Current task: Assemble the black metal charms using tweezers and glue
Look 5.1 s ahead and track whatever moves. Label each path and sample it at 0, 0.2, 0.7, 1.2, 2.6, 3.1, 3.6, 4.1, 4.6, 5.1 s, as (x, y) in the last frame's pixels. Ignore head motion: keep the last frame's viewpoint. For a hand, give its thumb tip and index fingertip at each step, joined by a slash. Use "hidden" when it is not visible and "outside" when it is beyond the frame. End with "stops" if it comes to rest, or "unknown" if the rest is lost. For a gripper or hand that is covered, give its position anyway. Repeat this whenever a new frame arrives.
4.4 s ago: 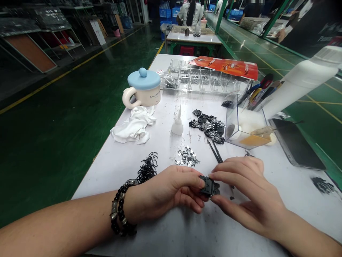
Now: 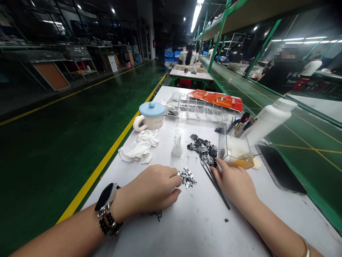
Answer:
black and silver metal charm: (211, 161) (213, 164) (198, 190) (197, 189) (203, 203) (204, 203) (203, 203) (203, 203) (203, 203) (207, 225)
small translucent glue bottle: (177, 147) (177, 147) (177, 147) (177, 147) (265, 192) (264, 194) (263, 195) (264, 193) (263, 191) (189, 147)
left hand: (176, 188)/(171, 192) (183, 193)/(184, 191) (201, 203)/(196, 175) (199, 199)/(197, 174) (208, 219)/(200, 195) (210, 218)/(200, 196) (209, 219)/(200, 196) (209, 219)/(201, 196) (208, 220)/(200, 196) (214, 253)/(208, 215)
right hand: (215, 167)/(217, 161) (216, 169)/(219, 163) (207, 198)/(202, 184) (188, 156)/(189, 145) (260, 184)/(261, 192) (261, 188)/(259, 194) (259, 188)/(257, 194) (265, 188)/(262, 195) (265, 184)/(261, 191) (189, 153)/(196, 149)

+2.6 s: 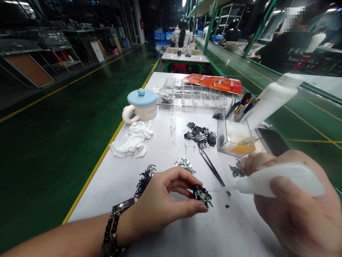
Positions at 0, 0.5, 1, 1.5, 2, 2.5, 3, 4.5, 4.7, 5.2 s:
black and silver metal charm: (203, 196) (203, 196) (203, 196) (203, 196) (203, 196) (208, 219) (208, 237) (206, 205) (204, 203) (202, 197)
small translucent glue bottle: (275, 181) (273, 184) (272, 184) (273, 182) (272, 181) (186, 136) (175, 135) stops
tiny silver metal piece: hidden hidden hidden hidden hidden hidden hidden (207, 173) (218, 177) (206, 191)
left hand: (209, 214)/(199, 188) (210, 212)/(199, 188) (210, 213)/(199, 189) (209, 214)/(200, 188) (209, 214)/(199, 188) (216, 250)/(208, 208) outside/(213, 233) (210, 227)/(204, 196) (206, 218)/(206, 192) (208, 214)/(203, 187)
right hand: (272, 173)/(271, 182) (272, 178)/(267, 184) (269, 179)/(265, 185) (278, 179)/(271, 185) (279, 174)/(270, 180) (185, 143)/(193, 137) (198, 169)/(196, 169) (211, 176)/(209, 171) (217, 179)/(215, 176) (209, 196)/(205, 191)

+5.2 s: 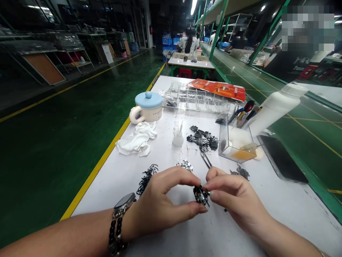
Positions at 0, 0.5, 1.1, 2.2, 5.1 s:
black and silver metal charm: (201, 196) (200, 195) (202, 196) (204, 199) (202, 182)
left hand: (206, 212)/(204, 186) (206, 211)/(203, 186) (204, 210)/(203, 188) (203, 212)/(206, 191) (217, 187)/(215, 176)
right hand: (209, 195)/(205, 190) (208, 190)/(205, 193) (214, 194)/(209, 192) (213, 198)/(213, 204) (208, 183)/(205, 181)

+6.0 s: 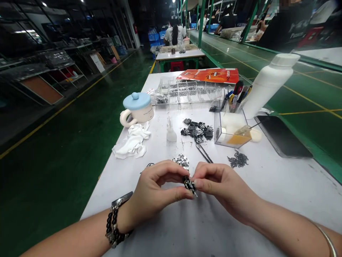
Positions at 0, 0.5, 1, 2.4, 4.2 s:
black and silver metal charm: (190, 186) (189, 183) (184, 180) (187, 169) hidden
left hand: (192, 197)/(191, 176) (190, 195)/(189, 176) (188, 190)/(187, 170) (188, 175)/(186, 164) unknown
right hand: (193, 182)/(195, 184) (193, 183)/(196, 186) (199, 192)/(191, 192) (193, 198)/(189, 174) unknown

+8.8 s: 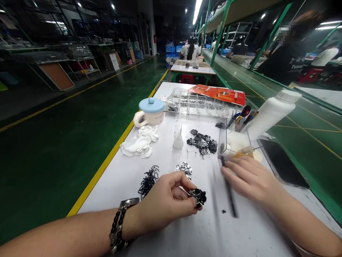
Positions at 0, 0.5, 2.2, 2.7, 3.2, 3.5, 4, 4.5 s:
black and silver metal charm: (198, 196) (195, 192) (198, 194) (199, 189) (199, 191) (201, 193) (201, 197) (199, 194)
black tweezers: (229, 186) (216, 213) (207, 224) (239, 227) (242, 223) (242, 224) (234, 219) (229, 219)
left hand: (201, 203)/(193, 193) (195, 202)/(189, 191) (192, 204)/(198, 195) (195, 201)/(198, 190) (196, 201)/(199, 192) (193, 203)/(200, 194) (193, 207)/(200, 199) (193, 205)/(193, 196)
right hand: (229, 176)/(221, 174) (223, 218)/(220, 211) (219, 229)/(226, 247) (225, 214)/(229, 235) (225, 215)/(231, 237) (231, 218)/(235, 230) (236, 226)/(229, 212) (237, 225)/(230, 213)

